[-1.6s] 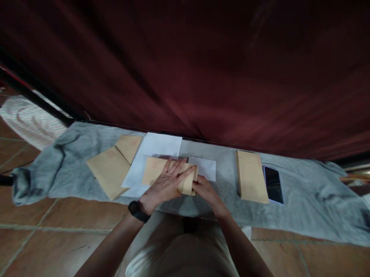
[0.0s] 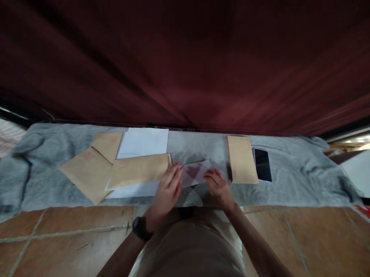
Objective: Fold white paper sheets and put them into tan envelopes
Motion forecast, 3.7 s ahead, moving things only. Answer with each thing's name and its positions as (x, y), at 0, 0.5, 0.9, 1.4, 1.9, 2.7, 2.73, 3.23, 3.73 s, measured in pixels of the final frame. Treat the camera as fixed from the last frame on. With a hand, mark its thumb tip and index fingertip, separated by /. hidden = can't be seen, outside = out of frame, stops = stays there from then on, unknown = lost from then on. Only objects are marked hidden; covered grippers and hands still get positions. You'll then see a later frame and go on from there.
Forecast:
folded white paper: (196, 173) (196, 176) (196, 178) (196, 177) (196, 179) (196, 181) (196, 181) (202, 180) (200, 183)
left hand: (180, 181)/(185, 166) (194, 190)/(196, 175) (191, 189)/(189, 174) (191, 196)/(191, 180) (183, 191)/(182, 177) (184, 187)/(188, 181) (184, 187)/(188, 181) (170, 187)/(168, 160) (156, 184)/(160, 154)
right hand: (208, 182)/(199, 182) (196, 183)/(192, 172) (199, 184)/(201, 170) (198, 185)/(198, 171) (202, 187)/(205, 174) (201, 176)/(201, 164) (201, 176)/(200, 166) (207, 169)/(204, 170) (207, 174)/(203, 171)

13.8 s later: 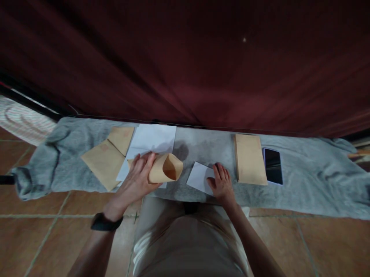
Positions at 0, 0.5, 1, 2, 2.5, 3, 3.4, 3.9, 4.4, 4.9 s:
tan envelope: (159, 168) (159, 169) (157, 169) (161, 172) (163, 174) (164, 174) (166, 174) (171, 174) (179, 173) (184, 171)
folded white paper: (202, 178) (209, 181) (210, 181) (212, 176) (210, 175) (208, 179) (209, 178) (210, 181) stops
left hand: (161, 180)/(156, 153) (161, 180)/(142, 153) (162, 181)/(149, 151) (169, 180)/(176, 159) (172, 183)/(180, 162) (173, 182)/(181, 162) (175, 184)/(183, 163) (180, 184)/(190, 163) (186, 185)/(198, 165) (190, 183)/(203, 165)
right hand: (210, 178)/(214, 165) (216, 182)/(222, 168) (219, 180)/(222, 176) (228, 175)/(226, 175) (226, 175)/(220, 172) (221, 177)/(215, 174) (219, 175)/(214, 172) (221, 178)/(220, 181) (213, 179)/(212, 181) (215, 180)/(215, 181)

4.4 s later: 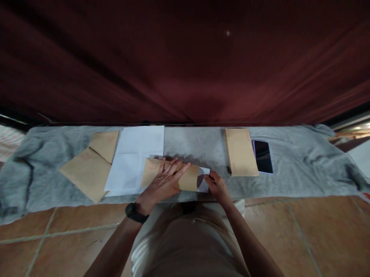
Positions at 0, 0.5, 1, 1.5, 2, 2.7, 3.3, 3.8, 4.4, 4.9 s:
tan envelope: (170, 175) (175, 173) (180, 170) (180, 167) (187, 161) (181, 155) (189, 154) stops
left hand: (178, 186)/(189, 165) (183, 184)/(194, 164) (184, 180)/(198, 163) (189, 183)/(195, 166) (193, 182)/(192, 179) (185, 175)/(181, 165) (181, 173)/(176, 158) (187, 178)/(189, 166) (184, 179)/(191, 168) (187, 181)/(190, 173)
right hand: (206, 177)/(205, 179) (207, 177)/(207, 178) (208, 177)/(204, 175) (208, 173)/(205, 174) (209, 171)/(208, 175) (199, 175)/(196, 176) (202, 182)/(197, 177) (202, 176)/(199, 167) (201, 175)/(193, 170) (200, 176)/(195, 170)

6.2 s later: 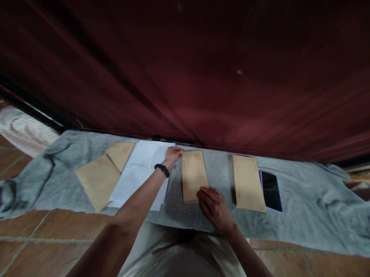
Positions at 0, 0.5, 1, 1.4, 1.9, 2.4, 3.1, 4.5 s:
left hand: (185, 151)/(182, 155) (181, 152)/(183, 153) (197, 187)/(197, 174) (194, 168)/(190, 158) (194, 195)/(195, 182) (202, 183)/(204, 173) (190, 201)/(194, 195) (199, 218)/(200, 202)
right hand: (203, 203)/(197, 193) (202, 203)/(197, 194) (203, 203)/(198, 194) (203, 204)/(198, 194) (204, 203)/(198, 194) (204, 203)/(199, 194) (206, 200)/(200, 193) (202, 211)/(199, 196)

